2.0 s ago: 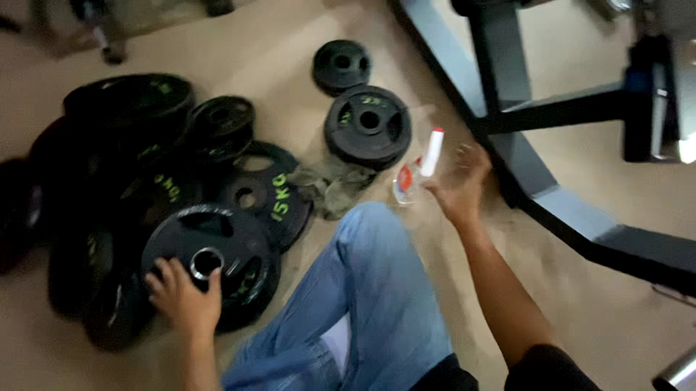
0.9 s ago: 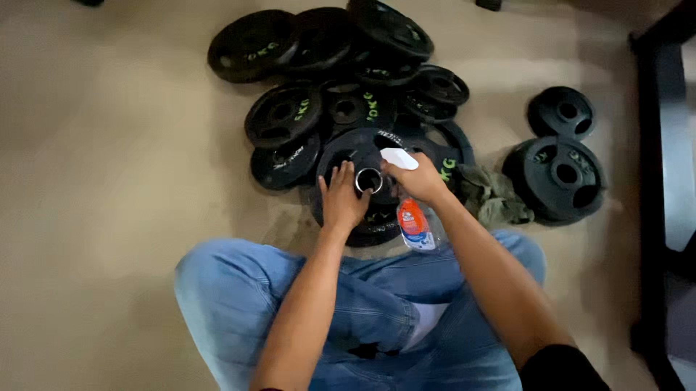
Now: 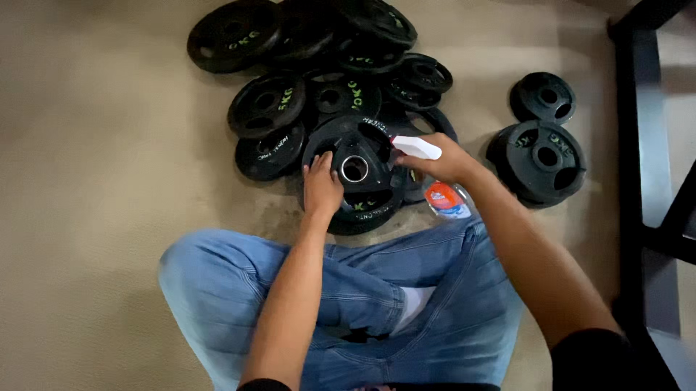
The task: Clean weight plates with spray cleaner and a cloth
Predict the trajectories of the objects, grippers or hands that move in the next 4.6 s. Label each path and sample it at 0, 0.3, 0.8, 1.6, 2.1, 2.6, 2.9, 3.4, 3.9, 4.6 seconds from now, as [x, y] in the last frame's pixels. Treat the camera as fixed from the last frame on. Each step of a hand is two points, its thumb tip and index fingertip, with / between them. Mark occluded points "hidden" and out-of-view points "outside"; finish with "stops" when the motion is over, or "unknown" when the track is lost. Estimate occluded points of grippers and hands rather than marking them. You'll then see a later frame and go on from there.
clear spray bottle with white trigger: [437, 185] [448, 184] [442, 191] [415, 198] [406, 200] [420, 192] [421, 195] [572, 210] [587, 244] [587, 244]
gray-green cloth: [481, 179] [481, 179] [481, 179] [481, 179] [481, 179] [481, 179] [481, 179] [481, 179] [481, 179] [453, 152]
left hand: [334, 173]/[330, 152] [315, 167]/[317, 148] [313, 165]/[315, 147] [301, 166]/[304, 147] [300, 165]/[303, 147] [300, 164]/[305, 147] [299, 167]/[302, 148] [304, 174]/[301, 159] [298, 171]/[288, 163] [312, 159]/[298, 155]
right hand: [397, 164]/[403, 163] [407, 183]/[412, 175] [407, 183]/[409, 181] [373, 199]/[382, 189] [360, 195]/[372, 190] [378, 187]/[387, 182] [379, 188]/[387, 183] [582, 184]/[602, 177] [593, 259]/[628, 269] [464, 155]/[471, 135]

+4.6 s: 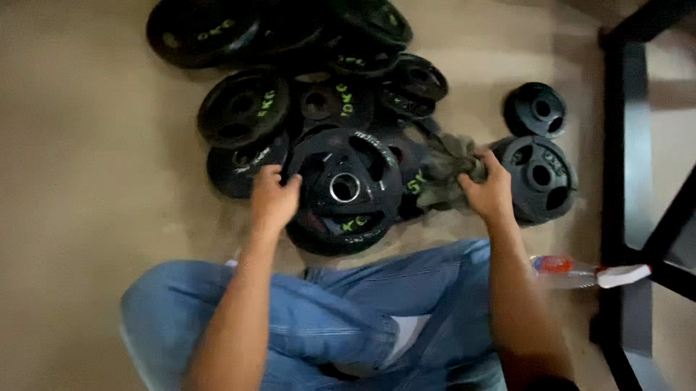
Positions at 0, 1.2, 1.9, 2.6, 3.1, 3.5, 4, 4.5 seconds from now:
gray-green cloth: [448, 172] [367, 155] [359, 164] [359, 181] [393, 179] [382, 192] [356, 214] [358, 202]
left hand: [295, 175]/[278, 169] [295, 198]/[281, 192] [290, 197]/[283, 197] [290, 194]/[284, 197] [290, 197]/[284, 200] [290, 193]/[281, 196] [293, 195]/[284, 198] [294, 196]/[285, 200]
right hand: [460, 177]/[468, 154] [339, 178]/[332, 170] [328, 195]/[326, 191] [334, 209]/[338, 210] [393, 235]/[382, 202] [366, 218]/[385, 181] [352, 222]/[358, 197] [351, 208]/[364, 191]

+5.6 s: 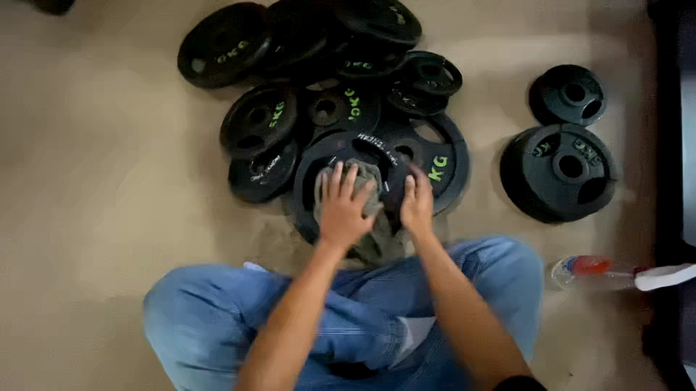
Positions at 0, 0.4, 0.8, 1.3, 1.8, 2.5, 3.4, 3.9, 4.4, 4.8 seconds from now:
gray-green cloth: [353, 204] [360, 198] [367, 198] [235, 169] [375, 179] [347, 190] [311, 195] [325, 190] [334, 192] [338, 180]
left hand: [371, 207]/[364, 175] [374, 216]/[380, 194] [374, 212]/[383, 193] [312, 186]/[311, 147] [384, 223]/[388, 167] [356, 202]/[361, 183] [340, 208]/[350, 176] [351, 208]/[370, 187] [358, 217]/[375, 195] [365, 186]/[366, 166]

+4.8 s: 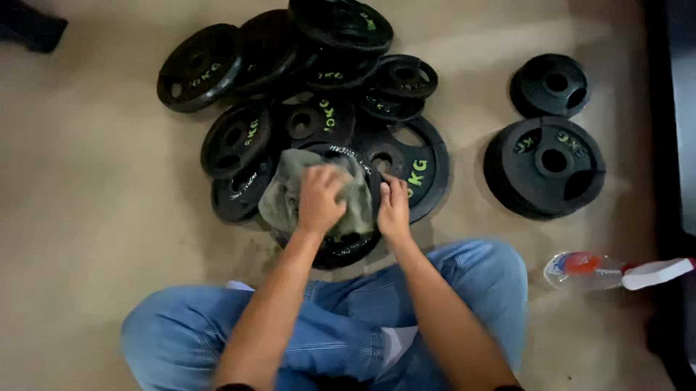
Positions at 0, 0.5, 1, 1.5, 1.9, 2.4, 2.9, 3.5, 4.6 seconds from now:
gray-green cloth: [315, 195] [321, 183] [326, 200] [326, 201] [325, 200] [305, 159] [319, 150] [318, 143] [398, 197]
left hand: [344, 199]/[343, 179] [326, 188]/[330, 168] [331, 211]/[341, 192] [322, 212]/[329, 192] [332, 215]/[337, 194] [303, 175]/[295, 158] [314, 174]/[314, 150] [315, 161]/[312, 144] [284, 198]/[281, 203]
right hand: [386, 185]/[382, 177] [385, 184]/[381, 176] [386, 184]/[381, 176] [385, 184]/[381, 177] [386, 183]/[380, 176] [386, 184]/[383, 176] [385, 183]/[381, 175] [384, 185]/[380, 176] [359, 193]/[376, 187]

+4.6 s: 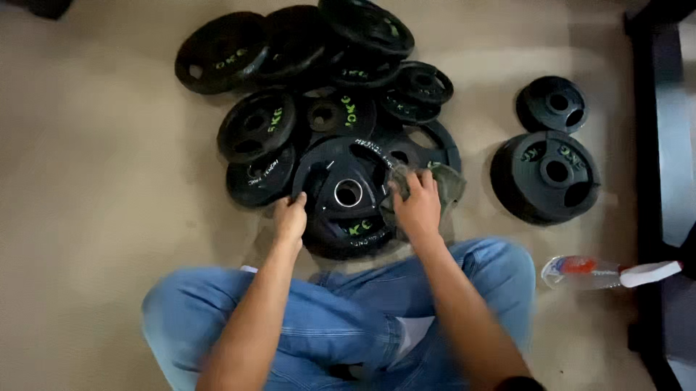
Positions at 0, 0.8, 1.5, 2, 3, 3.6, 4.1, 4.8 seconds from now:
gray-green cloth: [426, 192] [387, 205] [381, 202] [375, 199] [376, 201] [371, 195] [369, 202] [408, 208]
left hand: [306, 187]/[299, 192] [289, 185]/[297, 194] [294, 189]/[298, 195] [295, 190]/[299, 192] [297, 187]/[299, 191] [279, 184]/[292, 191] [278, 183]/[294, 192] [298, 184]/[300, 197]
right hand: [388, 186]/[404, 182] [329, 205]/[332, 199] [318, 201]/[319, 199] [319, 202]/[317, 193] [323, 215]/[323, 197] [296, 191]/[296, 188] [313, 232]/[309, 220] [400, 189]/[413, 170]

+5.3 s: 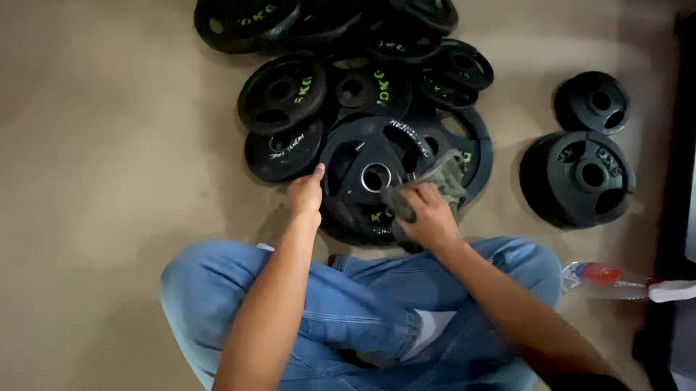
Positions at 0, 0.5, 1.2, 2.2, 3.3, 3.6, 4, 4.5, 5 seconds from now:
gray-green cloth: [432, 190] [405, 166] [411, 167] [423, 174] [420, 181] [422, 173] [421, 181] [421, 185] [429, 207]
right hand: [401, 215]/[404, 188] [355, 154]/[359, 130] [379, 197]/[369, 170] [376, 197]/[380, 169] [370, 195]/[378, 177] [382, 188]/[381, 183] [388, 200]/[377, 184] [387, 192]/[389, 162] [377, 227]/[379, 188]

